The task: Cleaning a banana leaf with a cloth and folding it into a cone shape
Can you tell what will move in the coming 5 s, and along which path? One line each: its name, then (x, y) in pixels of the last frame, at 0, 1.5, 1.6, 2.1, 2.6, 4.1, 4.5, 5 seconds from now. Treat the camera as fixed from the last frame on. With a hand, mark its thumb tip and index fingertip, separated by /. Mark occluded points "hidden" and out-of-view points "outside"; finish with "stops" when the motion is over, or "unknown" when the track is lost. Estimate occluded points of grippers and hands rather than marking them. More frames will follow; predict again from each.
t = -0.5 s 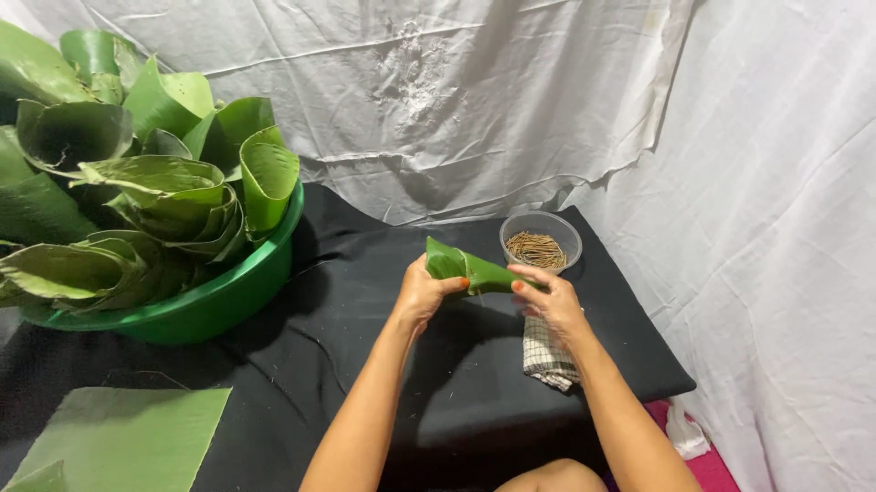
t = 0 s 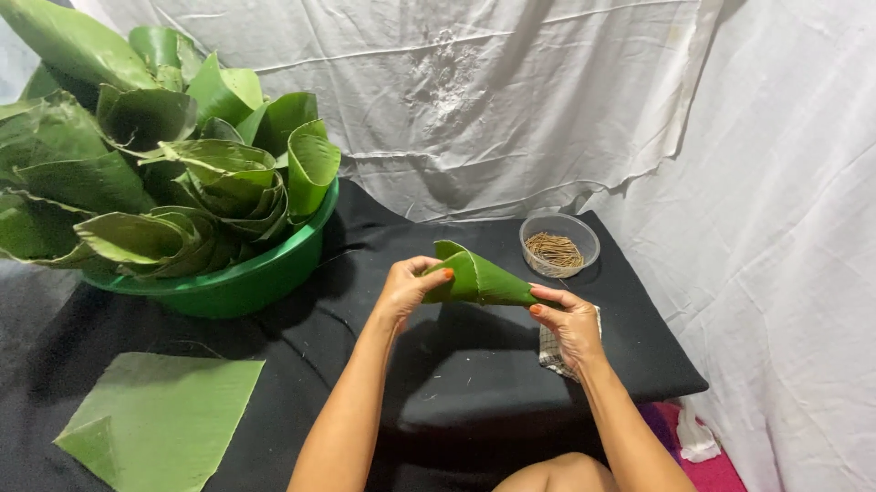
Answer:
rolled banana leaf cone: (482, 279) (448, 316) (444, 311) (455, 298) (453, 295) (456, 296) (462, 279) (488, 282)
left hand: (451, 277)/(443, 267) (425, 313)/(420, 305) (425, 309)/(420, 302) (427, 313)/(424, 303) (401, 303)/(410, 293) (438, 336)/(392, 264) (483, 317)/(448, 259) (487, 322)/(479, 263)
right hand: (530, 306)/(535, 288) (495, 338)/(506, 324) (497, 334)/(513, 300) (512, 319)/(513, 313) (509, 322)/(518, 311) (489, 333)/(499, 320) (474, 346)/(487, 329) (535, 281)/(520, 286)

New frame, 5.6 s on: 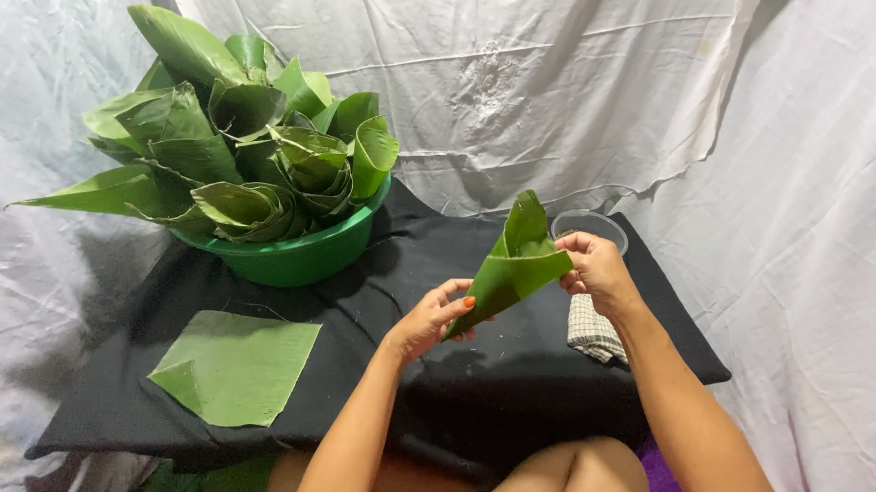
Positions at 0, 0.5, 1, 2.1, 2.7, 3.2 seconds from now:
rolled banana leaf cone: (512, 271) (476, 291) (369, 255) (251, 92) (214, 91) (180, 113)
left hand: (473, 300)/(481, 287) (425, 303)/(435, 320) (282, 294)/(282, 284) (232, 124)/(236, 117) (210, 125)/(214, 118) (179, 151)/(181, 141)
right hand: (551, 253)/(552, 247) (507, 269)/(509, 257) (415, 260)/(414, 231) (271, 82)/(260, 48) (232, 67)/(210, 46) (195, 82)/(169, 66)

